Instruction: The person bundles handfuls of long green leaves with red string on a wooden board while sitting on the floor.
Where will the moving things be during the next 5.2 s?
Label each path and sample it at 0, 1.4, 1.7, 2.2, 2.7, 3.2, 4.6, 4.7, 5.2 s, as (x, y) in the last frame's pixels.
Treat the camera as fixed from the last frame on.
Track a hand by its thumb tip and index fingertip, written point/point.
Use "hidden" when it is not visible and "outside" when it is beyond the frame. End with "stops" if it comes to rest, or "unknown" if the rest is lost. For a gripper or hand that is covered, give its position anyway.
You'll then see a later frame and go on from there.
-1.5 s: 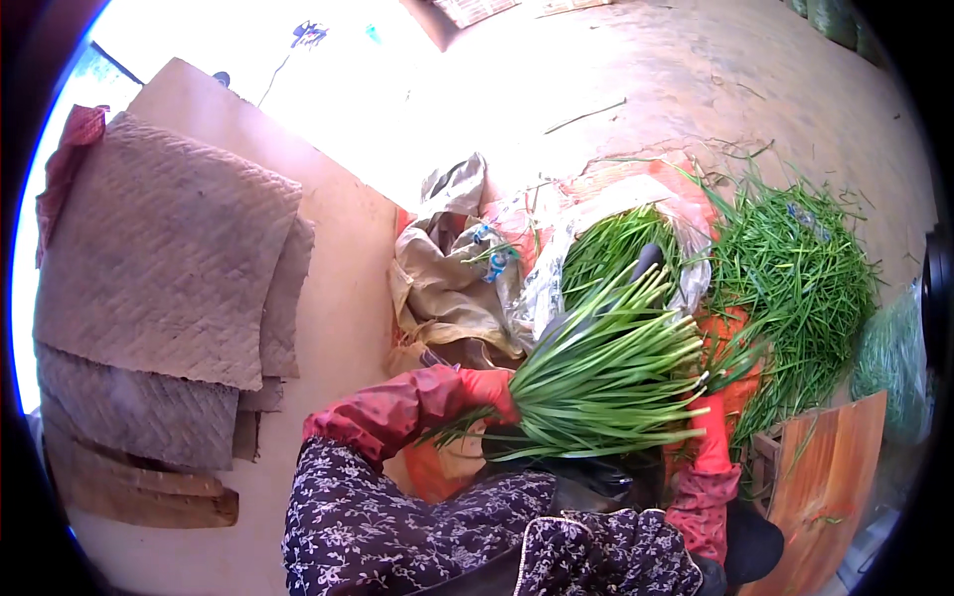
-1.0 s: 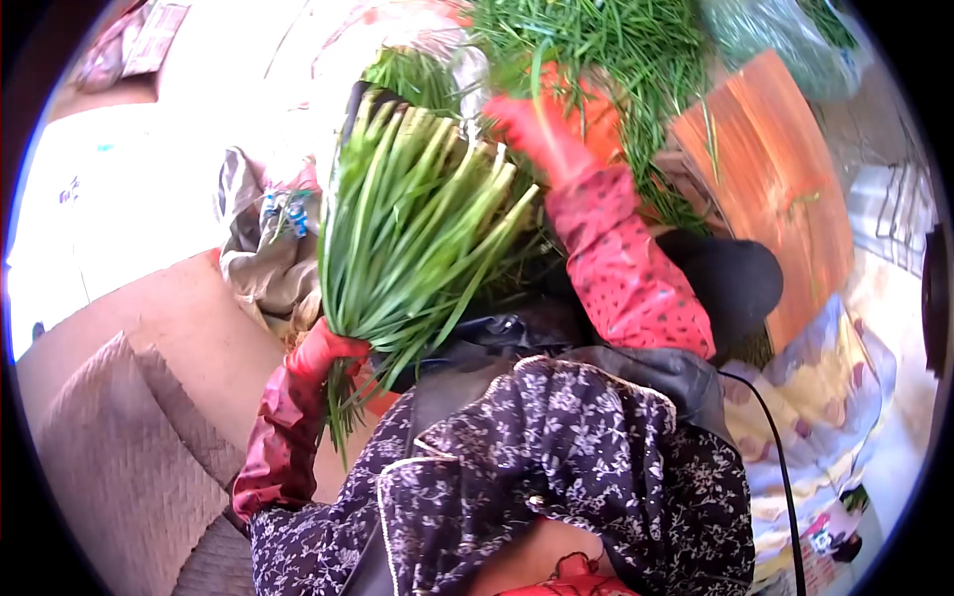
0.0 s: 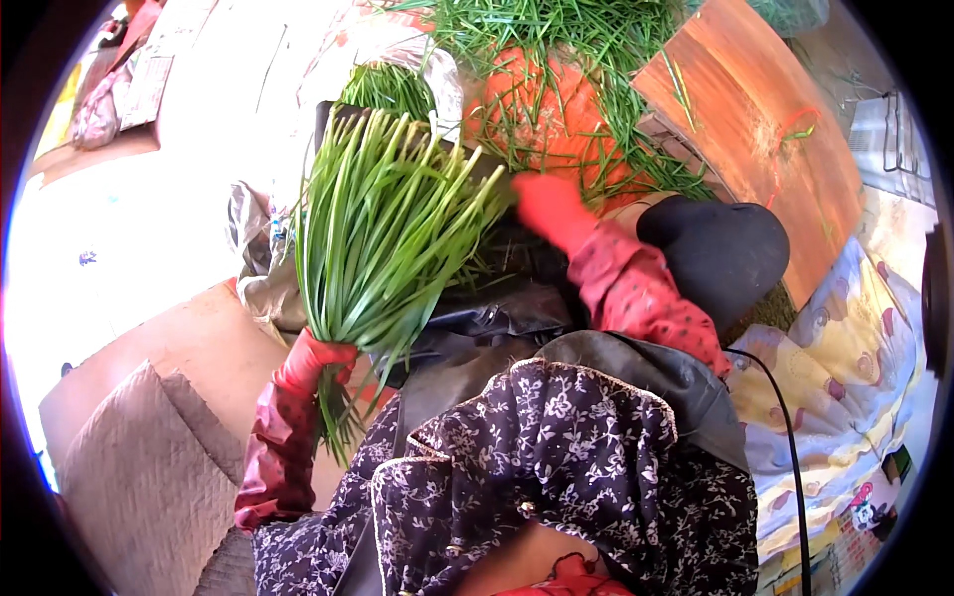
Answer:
bunch of long green leaves: (385, 238) (490, 246) (513, 259) (479, 244) (477, 251) (498, 245) (513, 251) (512, 248) (502, 247)
left hand: (353, 354)/(356, 340) (323, 223)/(332, 150) (448, 298)/(489, 264) (428, 301)/(452, 265) (443, 293)/(456, 260) (470, 284)/(475, 251) (484, 283)/(481, 247) (477, 284)/(477, 247) (460, 311)/(468, 242)
right hand: (519, 201)/(522, 190) (477, 86)/(398, 119) (489, 105)/(426, 126) (537, 113)/(514, 92) (604, 45)/(590, 53) (602, 92)/(610, 91) (495, 180)/(491, 176) (535, 104)/(524, 99) (559, 126)/(559, 130)

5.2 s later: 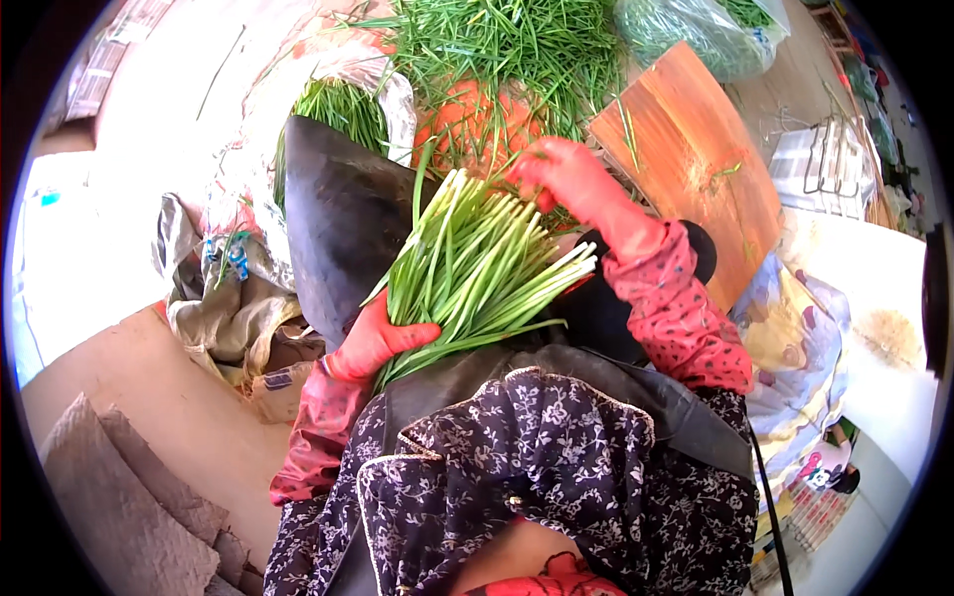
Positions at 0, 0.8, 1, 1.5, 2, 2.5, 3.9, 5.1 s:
bunch of long green leaves: (470, 273) (429, 264) (436, 262) (467, 258) (473, 267) (472, 284) (522, 118) (544, 227)
left hand: (438, 333)/(431, 269) (404, 312)/(406, 272) (411, 309)/(408, 267) (460, 317)/(447, 261) (468, 320)/(455, 275) (450, 337)/(437, 265) (422, 197)/(370, 57) (555, 217)/(563, 203)
right hand: (521, 166)/(518, 168) (512, 198)/(513, 164) (556, 216)/(544, 192) (546, 197)/(488, 129) (470, 191)/(464, 164) (504, 195)/(500, 187) (500, 24)/(500, 9) (521, 286)/(555, 215)

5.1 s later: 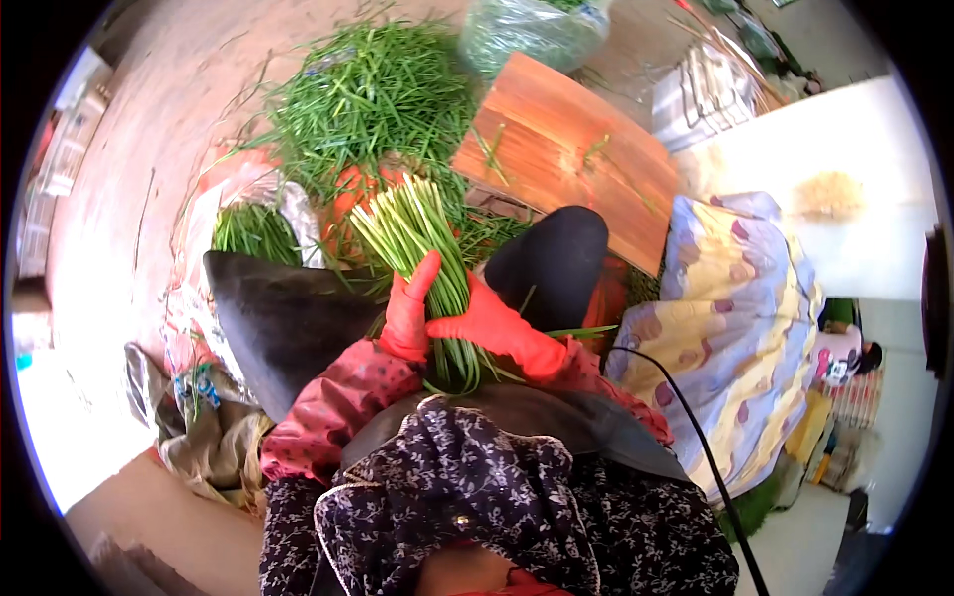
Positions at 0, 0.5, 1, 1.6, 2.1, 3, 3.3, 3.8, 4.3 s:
bunch of long green leaves: (429, 271) (667, 138) (590, 167) (577, 157) stops
left hand: (431, 259)/(440, 244) (683, 197)/(665, 170) (534, 213)/(527, 206) (302, 242)/(318, 239) (359, 275)/(358, 278) (279, 280)/(280, 274) (233, 260)/(220, 272) (269, 247)/(246, 250) (245, 229)/(227, 240)
right hand: (427, 328)/(438, 257) (654, 175)/(672, 137) (589, 178)/(594, 136) (418, 282)/(415, 272) (379, 191)/(377, 196) (541, 117)/(538, 101) (358, 193)/(351, 184) (285, 229)/(292, 218) (255, 225)/(264, 213)

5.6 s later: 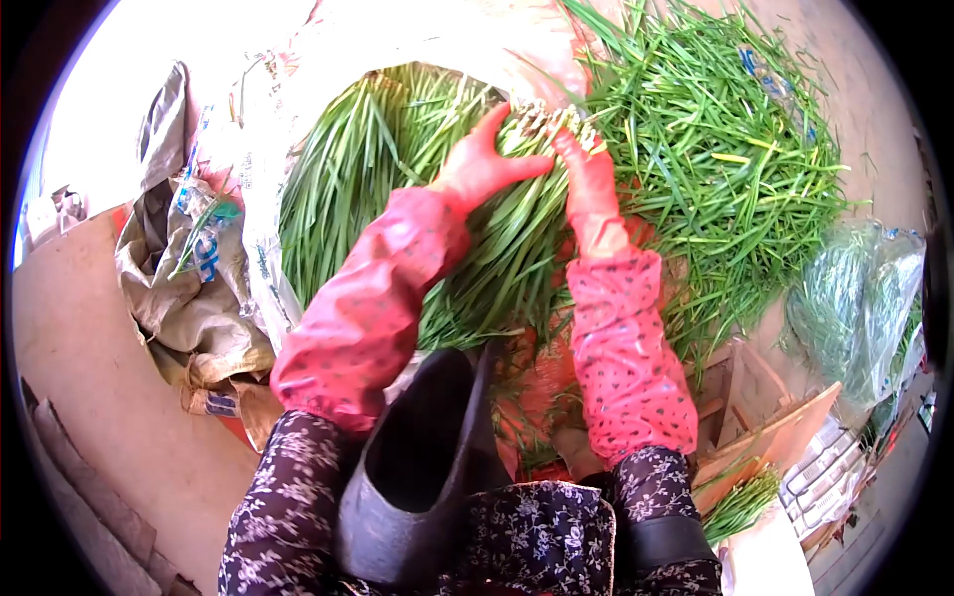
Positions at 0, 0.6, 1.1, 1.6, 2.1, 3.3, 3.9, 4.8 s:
bunch of long green leaves: (510, 223) (435, 260) (499, 288) (560, 318) (532, 172) (528, 232) (727, 264) (768, 286)
left hand: (549, 164)/(503, 107) (402, 170)/(407, 139) (511, 267)/(503, 186) (448, 283)/(458, 199) (403, 207)/(489, 234) (515, 327)/(519, 299) (612, 339)/(640, 289) (648, 335)/(683, 257)
right hand: (552, 125)/(554, 112) (440, 220)/(490, 135) (490, 241)/(526, 180) (708, 218)/(707, 195) (438, 333)/(433, 311) (531, 333)/(528, 302) (644, 384)/(662, 332) (730, 312)/(741, 278)

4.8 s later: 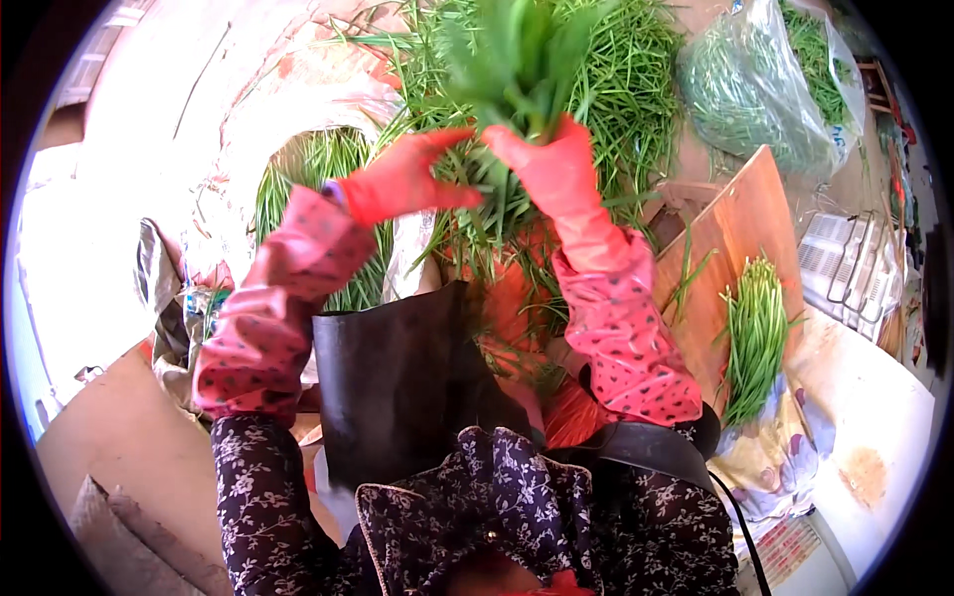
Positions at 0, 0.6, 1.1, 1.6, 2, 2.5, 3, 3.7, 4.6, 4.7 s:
bunch of long green leaves: (519, 104) (557, 119) (526, 395) (410, 461) (420, 457) (431, 479) (427, 460) (385, 409) (339, 387) (338, 386)
left hand: (472, 196)/(475, 138) (504, 212)/(549, 269) (512, 404)/(546, 407) (387, 528)/(409, 503) (384, 538)/(394, 502) (362, 532)/(377, 487) (371, 521)/(374, 487) (345, 517)/(345, 485) (313, 487)/(315, 469) (312, 487)/(314, 471)
right hand: (493, 138)/(501, 116) (517, 149)/(533, 133) (516, 481)/(496, 458) (474, 286)/(483, 262) (547, 246)/(562, 235) (449, 444)/(468, 417) (517, 450)/(503, 407) (462, 384)/(455, 359) (592, 317)/(565, 305) (587, 308)/(560, 293)

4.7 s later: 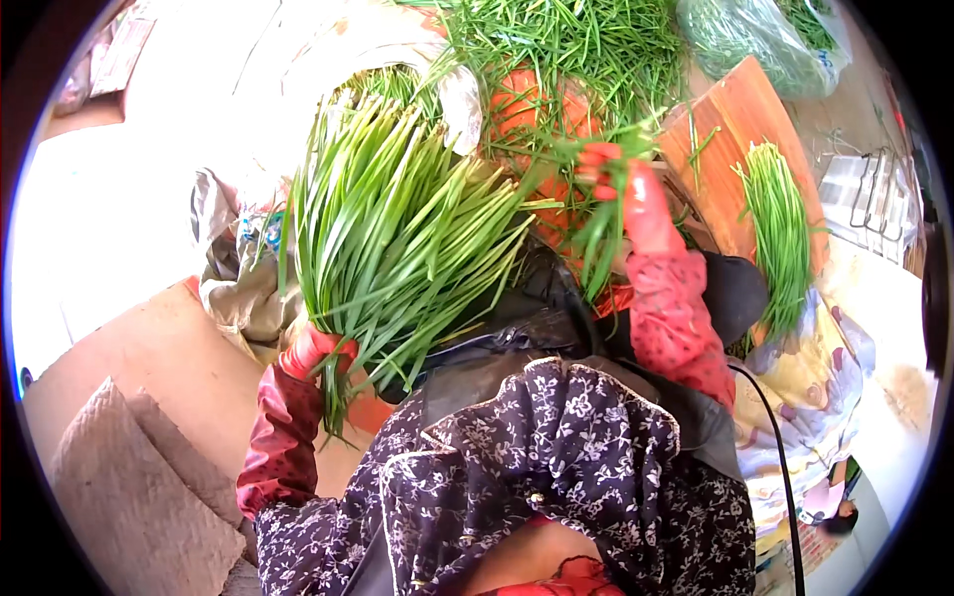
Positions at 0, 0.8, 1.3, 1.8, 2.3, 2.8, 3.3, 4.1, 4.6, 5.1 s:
bunch of long green leaves: (395, 246) (410, 238) (428, 242) (436, 237) (417, 248) (387, 266) (382, 266) (394, 262) (398, 260) (384, 269)
left hand: (353, 352)/(358, 339) (349, 325)/(354, 287) (358, 327)/(366, 299) (367, 330)/(376, 293) (344, 335)/(352, 300) (357, 357)/(354, 333) (366, 365)/(364, 339) (368, 356)/(368, 332) (363, 368)/(361, 350) (359, 385)/(359, 352)
right hand: (613, 153)/(590, 149) (503, 231)/(485, 218) (522, 155)/(515, 165) (467, 113)/(470, 110) (450, 99)/(452, 103) (497, 241)/(514, 219) (461, 236)/(472, 242) (559, 143)/(548, 141) (550, 175)/(549, 179) (583, 216)/(588, 207)

